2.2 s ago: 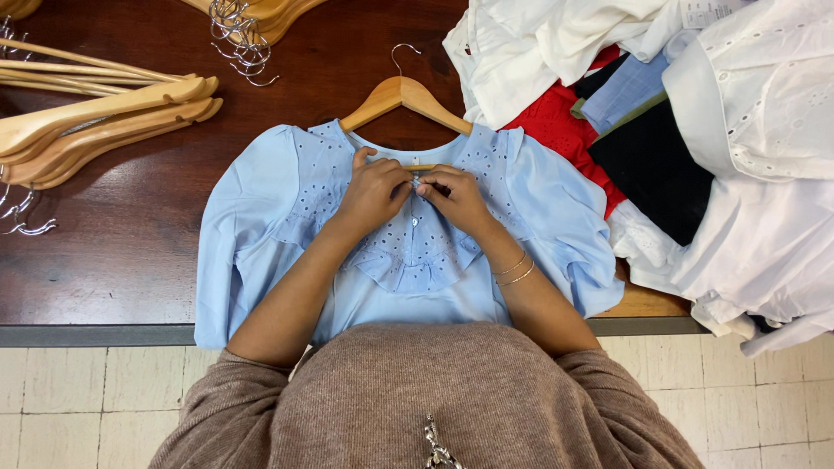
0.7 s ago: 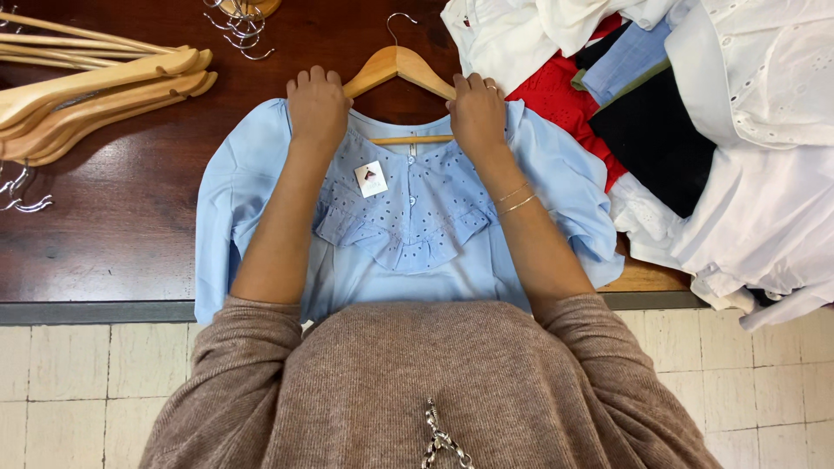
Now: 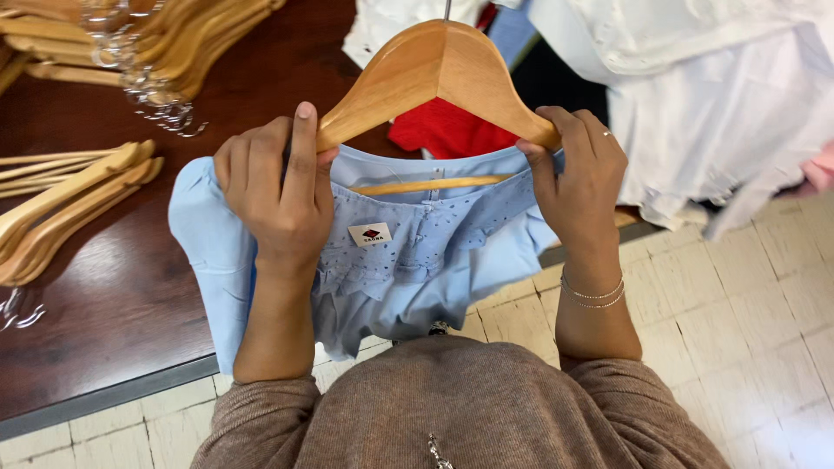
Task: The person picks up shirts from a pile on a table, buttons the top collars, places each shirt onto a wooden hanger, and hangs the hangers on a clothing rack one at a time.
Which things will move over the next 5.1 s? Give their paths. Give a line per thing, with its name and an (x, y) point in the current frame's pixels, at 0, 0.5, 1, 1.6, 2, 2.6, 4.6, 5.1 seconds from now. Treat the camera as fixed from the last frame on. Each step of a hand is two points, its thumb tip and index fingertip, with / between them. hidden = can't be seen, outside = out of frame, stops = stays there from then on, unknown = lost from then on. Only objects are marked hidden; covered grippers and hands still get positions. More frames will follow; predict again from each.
light blue ruffled blouse: (404, 254) outside outside outside outside outside hidden hidden
wooden hanger: (440, 76) outside outside outside outside outside hidden hidden
left hand: (326, 148)/(310, 109) outside outside outside outside outside outside outside
right hand: (526, 136)/(544, 114) outside outside outside outside outside unknown

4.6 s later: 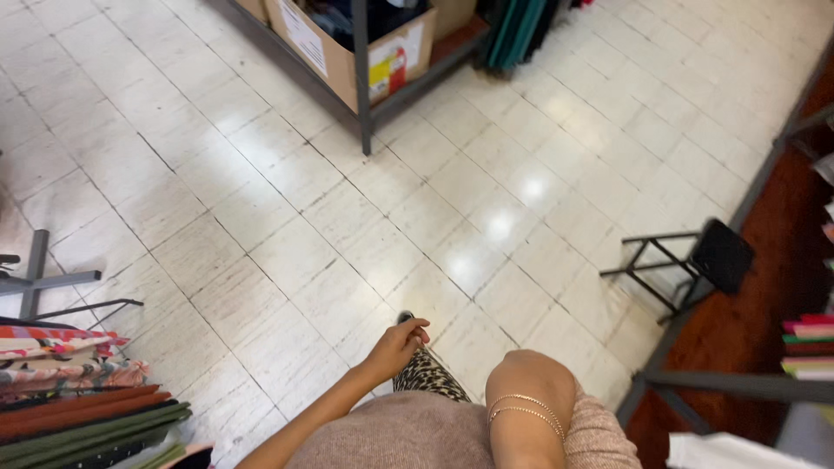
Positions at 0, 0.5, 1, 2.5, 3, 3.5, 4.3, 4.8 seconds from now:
left hand: (418, 340)/(429, 326) (323, 96)/(331, 86) outside outside unknown

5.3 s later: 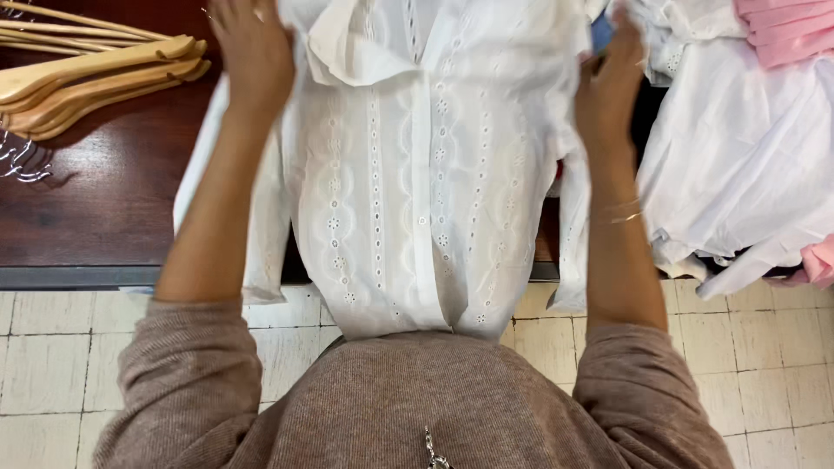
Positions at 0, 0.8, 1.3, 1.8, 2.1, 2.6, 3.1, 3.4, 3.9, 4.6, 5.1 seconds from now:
white eyelet collared shirt: (417, 169) (411, 175) (402, 163) (402, 171) (401, 176) (404, 175) (399, 180) (402, 183) (409, 177) (416, 167) (408, 168)
wooden hanger: (39, 72) (39, 72) (39, 72) (39, 72) (39, 72) (39, 72) (39, 72) (39, 72) outside outside outside
left hand: (284, 29)/outside (383, 139)/(381, 138) (366, 64)/(368, 75) (372, 80)/(370, 98) (386, 92)/(383, 92) (395, 96)/(392, 99) (389, 91)/(389, 94) (369, 134)/(370, 140) (118, 56)/(123, 62) (407, 56)/(405, 63) (324, 44)/(343, 25)
right hand: (593, 60)/(615, 10) (436, 133)/(430, 130) (425, 89)/(426, 90) (413, 90)/(415, 92) (420, 100)/(425, 100) (404, 86)/(406, 85) (414, 94)/(417, 93) (433, 95)/(435, 96) (431, 97)/(430, 94) (515, 90)/(520, 92) (589, 110)/(594, 99)

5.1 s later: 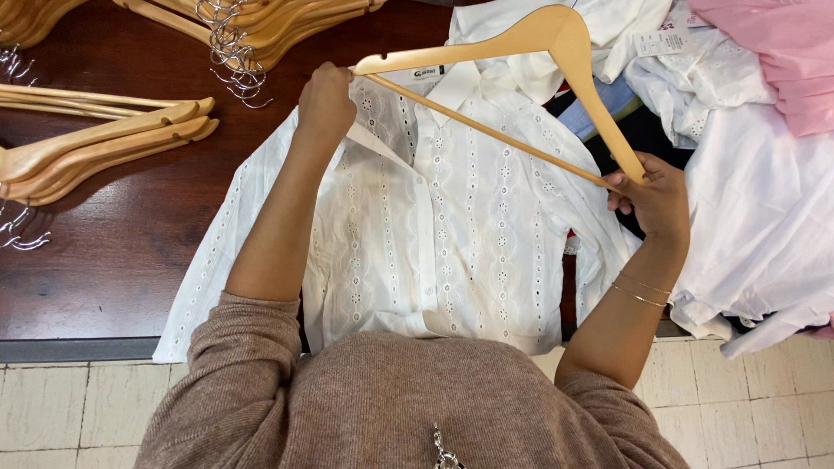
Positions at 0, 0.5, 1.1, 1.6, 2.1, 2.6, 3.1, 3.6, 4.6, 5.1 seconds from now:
white eyelet collared shirt: (417, 221) (419, 222) (419, 220) (435, 233) (435, 225) (427, 226) (412, 236) (406, 275) (398, 267) (398, 263)
wooden hanger: (547, 42) (406, 53) (375, 33) (381, 49) (404, 38) (368, 129) stops
left hand: (332, 100)/(352, 80) (387, 77)/(393, 52) (412, 54)/(440, 56) (437, 91)/(454, 91) (461, 70)/(459, 87) (438, 150)/(436, 147) (383, 277)/(371, 280) (407, 232)/(402, 231) (386, 215)/(386, 213) (383, 210)/(386, 211)
right hand: (608, 172)/(613, 159) (484, 122)/(490, 115) (428, 129)/(397, 90) (565, 178)/(545, 177) (503, 102)/(476, 97) (438, 208)/(443, 193) (438, 263)/(437, 246) (412, 223)/(408, 213) (392, 202)/(392, 208) (393, 200)/(393, 208)

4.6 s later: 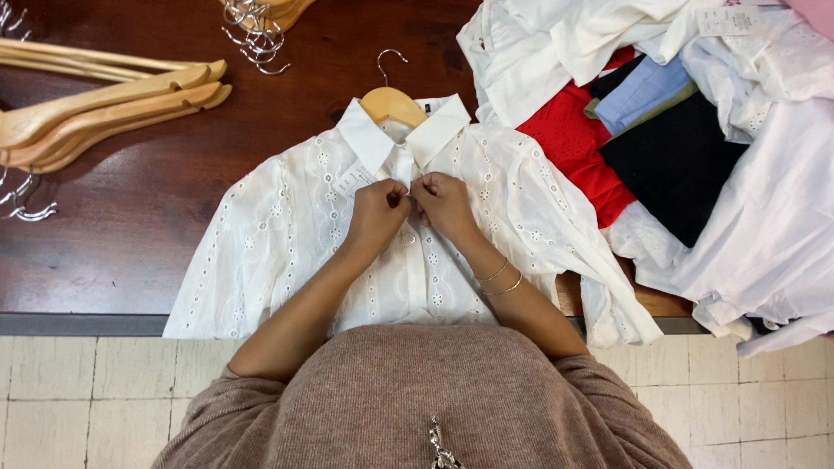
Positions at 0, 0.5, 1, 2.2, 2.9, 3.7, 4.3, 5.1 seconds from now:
left hand: (406, 201)/(406, 199) (403, 195)/(407, 196) (403, 192)/(408, 197) (411, 202)/(407, 200) (385, 149)/(390, 128) (420, 150)/(411, 146) (420, 158)/(411, 161) (414, 154)/(411, 149)
right hand: (413, 187)/(412, 192) (414, 185)/(413, 193) (414, 185)/(412, 192) (416, 182)/(413, 191) (437, 146)/(409, 125) (414, 139)/(410, 134) (418, 147)/(416, 143) (407, 162)/(417, 141)

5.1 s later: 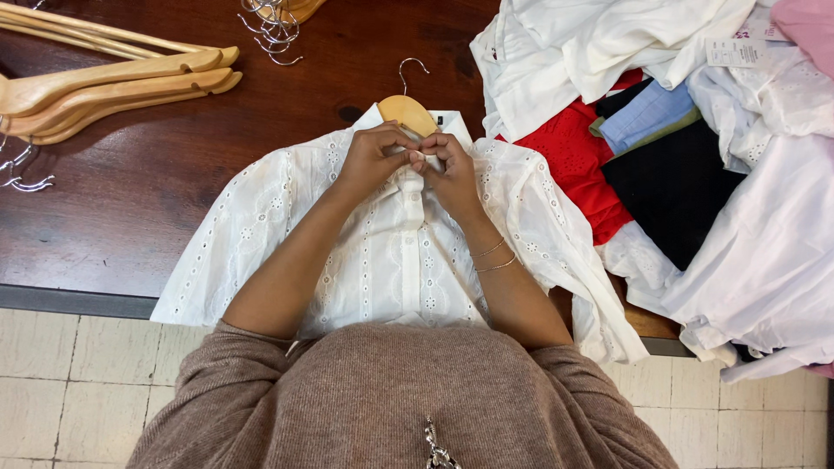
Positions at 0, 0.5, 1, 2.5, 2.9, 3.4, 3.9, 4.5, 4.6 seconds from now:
white eyelet collared shirt: (410, 248) (411, 248) (412, 246) (409, 240) (412, 233) (393, 332) (563, 450) outside outside
wooden hanger: (405, 112) (405, 112) (405, 112) (405, 112) (407, 93) (508, 254) outside outside outside
left hand: (419, 156)/(416, 151) (415, 153)/(413, 143) (415, 153)/(420, 146) (396, 118)/(385, 108) (371, 94)/(365, 90) (425, 229)/(424, 194) outside outside outside
right hand: (411, 163)/(423, 143) (406, 170)/(423, 145) (413, 160)/(419, 152) (416, 125)/(419, 122) (427, 104)/(435, 69) (548, 194)/(596, 173) (758, 438)/outside outside outside

